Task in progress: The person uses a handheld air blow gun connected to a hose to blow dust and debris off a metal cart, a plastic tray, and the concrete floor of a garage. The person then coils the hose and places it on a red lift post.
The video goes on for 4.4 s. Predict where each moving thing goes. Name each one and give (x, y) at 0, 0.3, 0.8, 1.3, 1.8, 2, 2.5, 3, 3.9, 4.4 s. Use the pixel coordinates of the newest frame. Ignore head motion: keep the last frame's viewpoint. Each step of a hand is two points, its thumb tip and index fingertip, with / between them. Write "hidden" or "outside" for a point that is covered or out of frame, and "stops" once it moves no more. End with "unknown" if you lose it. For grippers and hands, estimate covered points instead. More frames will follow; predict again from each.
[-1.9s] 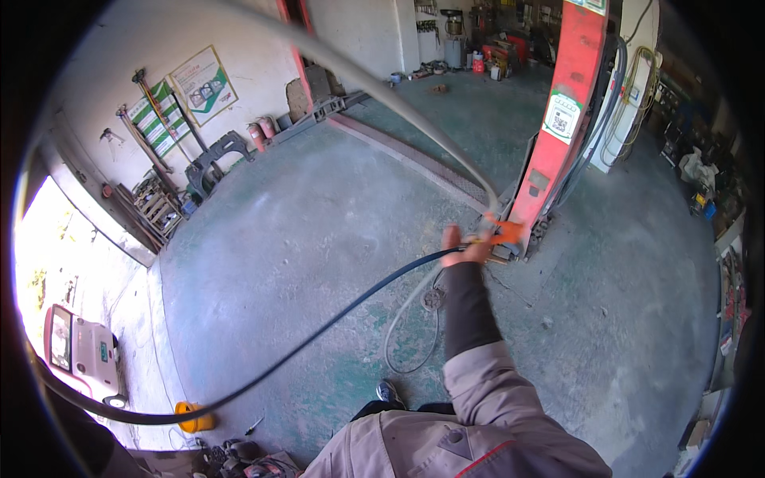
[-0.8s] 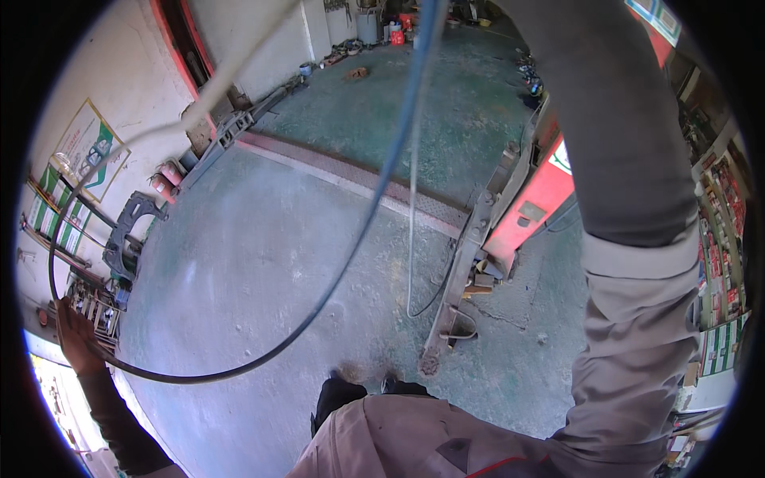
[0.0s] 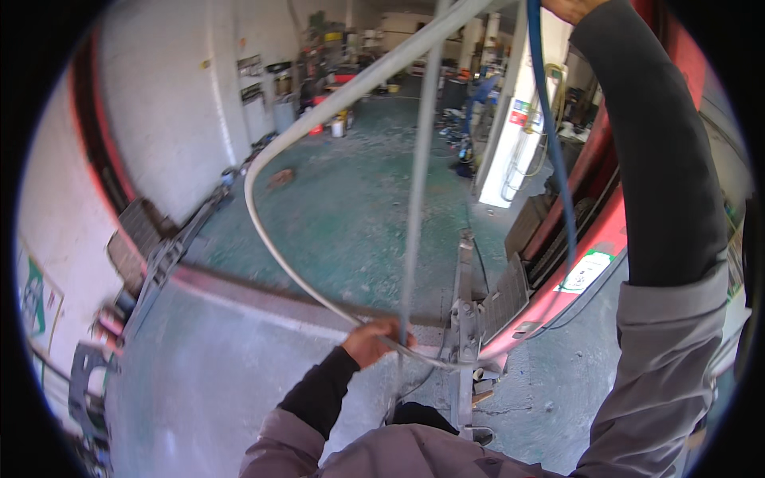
orange air blow gun: hidden (568, 50) (422, 145) (422, 162) (478, 147) (502, 149) (539, 156) (541, 190) (532, 160) (571, 167)
grey and blue air hose: (359, 323) (355, 159) (407, 104) (433, 98) (470, 110) (494, 109) (520, 121) (501, 138) (575, 186) (617, 178)
left hand: (388, 329)/(406, 329) (342, 223)/(343, 236) (342, 49)/(333, 62) (382, 45)/(381, 42) (415, 78)/(408, 76) (453, 86)/(450, 87) (526, 92)/(528, 95) (529, 141)/(524, 139) (603, 192)/(603, 194) (654, 172)/(657, 175)
right hand: outside (553, 72)/(552, 73) (414, 164)/(412, 168) (409, 174)/(407, 174) (465, 154)/(465, 154) (487, 153)/(487, 154) (522, 156)/(525, 159) (526, 184)/(528, 187) (530, 163)/(531, 168) (568, 172)/(570, 177)

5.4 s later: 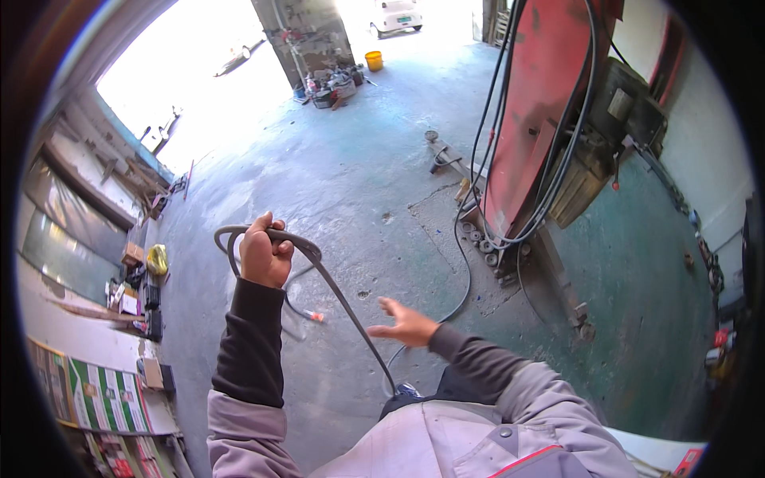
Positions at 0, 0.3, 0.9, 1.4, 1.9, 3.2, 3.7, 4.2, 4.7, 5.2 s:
orange air blow gun: (313, 315) (333, 338) (429, 260) (360, 138) (344, 125) (308, 126) (279, 127) (305, 59) (387, 6) (441, 129)
grey and blue air hose: (313, 255) (277, 249) (354, 242) (442, 2) (505, 80) (352, 141) (352, 193) (422, 146) outside (626, 110)
left hand: (264, 212)/(267, 219) (190, 175)/(196, 185) unknown
right hand: (373, 329)/(387, 300) (345, 299)/(355, 302) (562, 249)/(570, 249) unknown

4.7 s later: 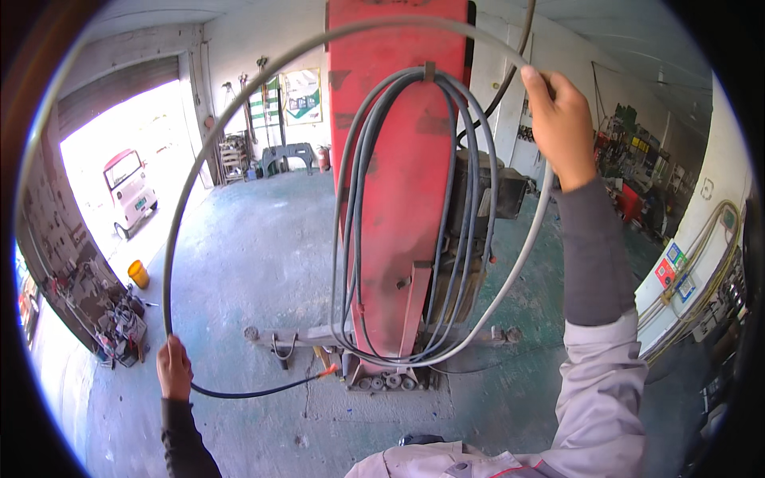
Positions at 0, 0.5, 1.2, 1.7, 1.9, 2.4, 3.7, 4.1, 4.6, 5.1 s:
orange air blow gun: (327, 372) (351, 377) (331, 392) (319, 401) hidden hidden hidden hidden hidden hidden
grey and blue air hose: (359, 26) (497, 204) (331, 300) (331, 300) (331, 300) hidden hidden hidden hidden hidden
left hand: (175, 336)/(184, 359) (288, 346)/(270, 337) (250, 420)/(274, 407) (194, 462)/(194, 444) outside/(181, 470) outside (109, 467)/(112, 473) unknown
right hand: (524, 73)/(529, 90) (513, 234)/(511, 229) (450, 400)/(455, 409) (227, 439)/(227, 439) outside (317, 386)/(322, 384) (155, 400)/(162, 399) (83, 363)/(87, 363) (98, 373)/(100, 376) (71, 348)/(73, 349)

